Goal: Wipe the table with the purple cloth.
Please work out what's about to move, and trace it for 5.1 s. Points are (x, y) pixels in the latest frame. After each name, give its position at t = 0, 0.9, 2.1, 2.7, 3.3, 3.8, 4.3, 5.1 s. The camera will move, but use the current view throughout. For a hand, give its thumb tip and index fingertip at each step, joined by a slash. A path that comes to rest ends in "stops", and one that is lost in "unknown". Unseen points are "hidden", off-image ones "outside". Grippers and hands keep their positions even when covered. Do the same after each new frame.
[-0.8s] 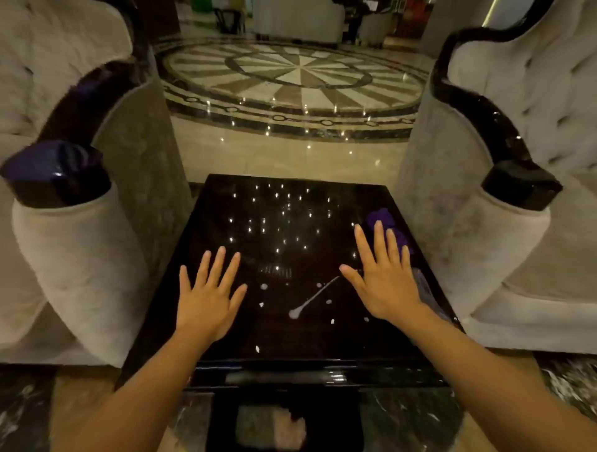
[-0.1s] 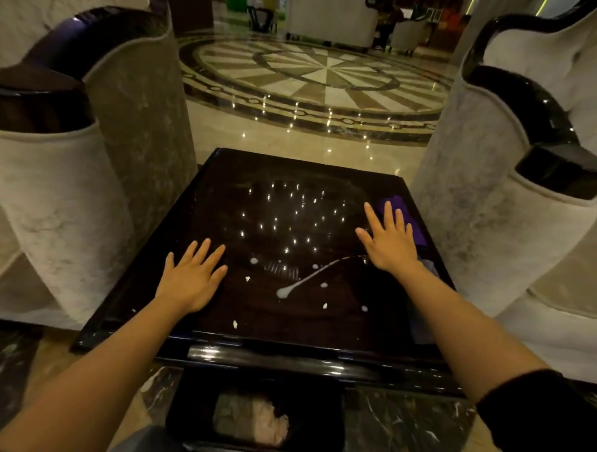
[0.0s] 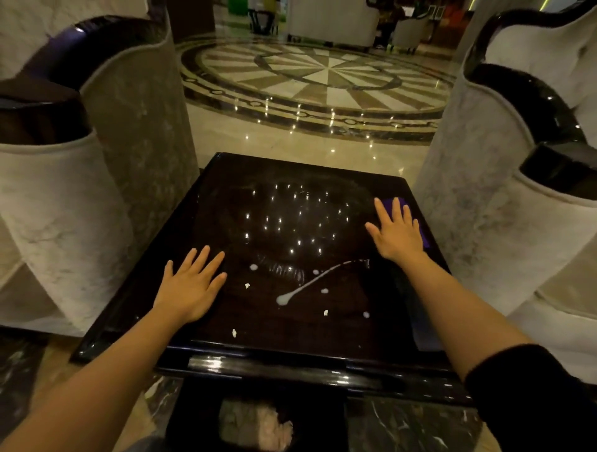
purple cloth: (407, 216) (382, 217) (247, 340) (328, 236) (344, 260) (271, 329) (253, 347) (392, 203)
left hand: (222, 272)/(219, 247) (219, 269)/(220, 248) (231, 271)/(234, 248) (219, 270)/(221, 249) stops
right hand: (370, 222)/(380, 198) (381, 219)/(385, 208) (267, 344)/(251, 320) (342, 244)/(339, 219) (348, 260)/(349, 246) (277, 342)/(278, 307) (273, 351)/(272, 322) (394, 203)/(398, 198)

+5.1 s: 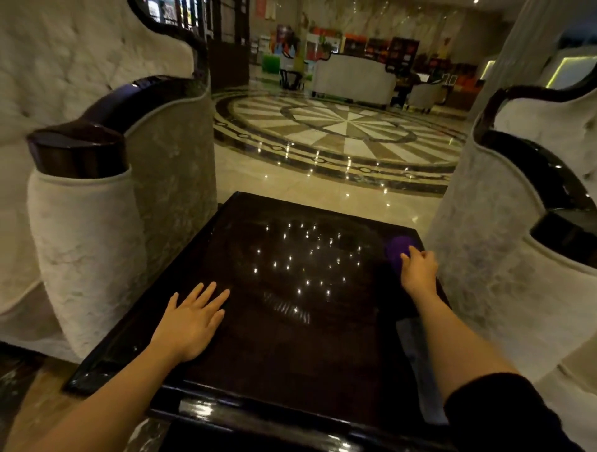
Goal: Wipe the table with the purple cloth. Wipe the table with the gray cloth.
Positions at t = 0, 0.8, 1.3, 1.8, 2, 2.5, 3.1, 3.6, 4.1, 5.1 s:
purple cloth: (403, 255) (411, 285) stops
gray cloth: (424, 368) (424, 368) (437, 390) (409, 392) (382, 400) outside (331, 349) (353, 317) (278, 303) (461, 386)
left hand: (223, 307)/(226, 285) (232, 305)/(237, 281) (223, 308)/(227, 285) stops
right hand: (404, 255)/(409, 250) (430, 315)/(439, 292) (399, 342)/(428, 319) (373, 345)/(386, 315) (346, 354)/(351, 319) (269, 410)/(255, 369) (343, 291)/(341, 257) (349, 298)/(362, 279) (273, 301)/(270, 277) (422, 320)/(421, 292)

